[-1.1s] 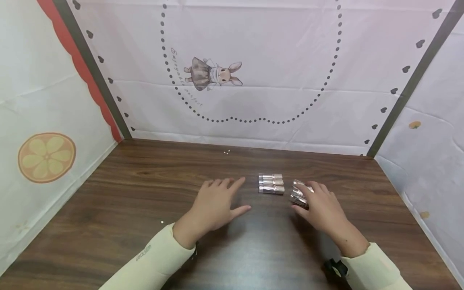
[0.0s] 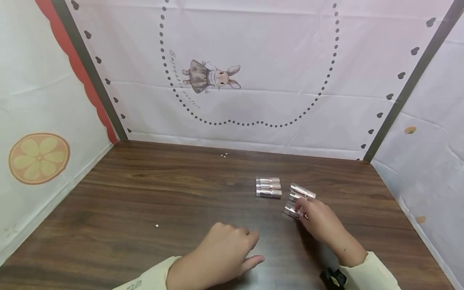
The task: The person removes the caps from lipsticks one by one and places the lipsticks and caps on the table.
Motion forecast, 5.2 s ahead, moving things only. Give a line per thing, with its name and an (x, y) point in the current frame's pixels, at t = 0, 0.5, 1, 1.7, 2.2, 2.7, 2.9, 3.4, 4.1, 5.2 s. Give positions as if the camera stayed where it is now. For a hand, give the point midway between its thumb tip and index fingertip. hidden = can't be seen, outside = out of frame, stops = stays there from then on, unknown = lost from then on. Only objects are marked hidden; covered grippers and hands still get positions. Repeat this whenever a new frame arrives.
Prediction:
rose-gold lipstick: (297, 213) (295, 219) (294, 219) (280, 229) (273, 233) stops
clear lipstick cap: (289, 210) (287, 215) (285, 214) (268, 225) (261, 229) (258, 231) stops
left hand: (244, 251) (243, 251) (241, 247) (244, 239) (248, 231) (248, 232) (246, 232) stops
right hand: (288, 213) (287, 222) (285, 222) (269, 231) (261, 235) (257, 235) (257, 235) (258, 236) stops

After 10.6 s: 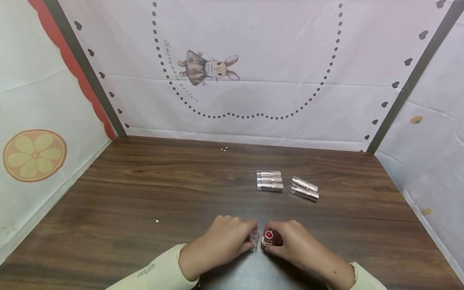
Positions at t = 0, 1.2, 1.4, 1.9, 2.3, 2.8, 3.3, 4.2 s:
rose-gold lipstick: (307, 193) (307, 193) (306, 196) (307, 195) (306, 197) (301, 202) (283, 209) (276, 216)
clear lipstick cap: (297, 190) (297, 190) (295, 191) (296, 192) (295, 193) (290, 199) (271, 206) (263, 212)
right hand: (254, 243) (287, 208) (295, 200) (297, 197) (295, 199) (290, 203) (272, 210) (265, 218)

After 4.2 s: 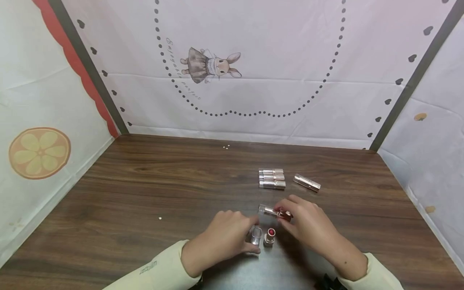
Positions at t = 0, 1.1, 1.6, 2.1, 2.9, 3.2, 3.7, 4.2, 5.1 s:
clear lipstick cap: (266, 209) (261, 216) stops
left hand: (248, 238) (254, 218) stops

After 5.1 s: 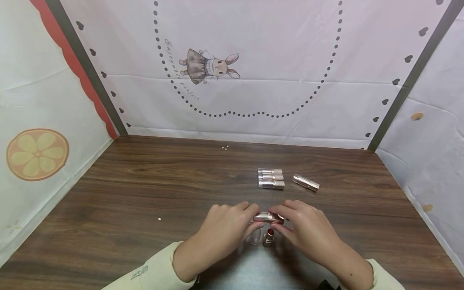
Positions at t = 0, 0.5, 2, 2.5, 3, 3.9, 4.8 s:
left hand: (250, 218) (250, 219) (246, 218) (247, 214) (244, 212) (241, 214) (244, 225)
right hand: (260, 218) (260, 219) (262, 220) (263, 217) (266, 216) (262, 219) (260, 227)

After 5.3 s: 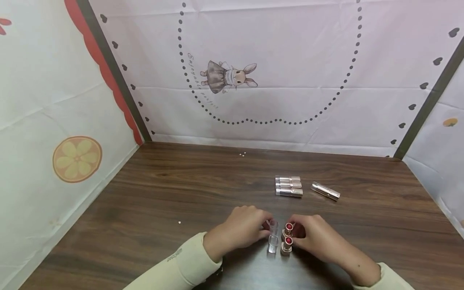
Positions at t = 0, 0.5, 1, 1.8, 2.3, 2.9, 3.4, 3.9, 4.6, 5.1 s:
rose-gold lipstick: (328, 192) (328, 192) (328, 192) (328, 192) (328, 191) (326, 194) (313, 194) (301, 201) (294, 209) (290, 215)
clear lipstick cap: (318, 187) (318, 187) (318, 187) (318, 187) (317, 187) (316, 189) (300, 187) (289, 196) (282, 205) (278, 211)
left hand: (262, 231) (263, 230) (263, 232) (261, 233) (260, 233) (260, 233) (259, 233) (259, 233) (258, 199) (269, 211)
right hand: (278, 234) (276, 234) (277, 234) (298, 207) (314, 189) (314, 193) (300, 195) (288, 203) (282, 209) (277, 215)

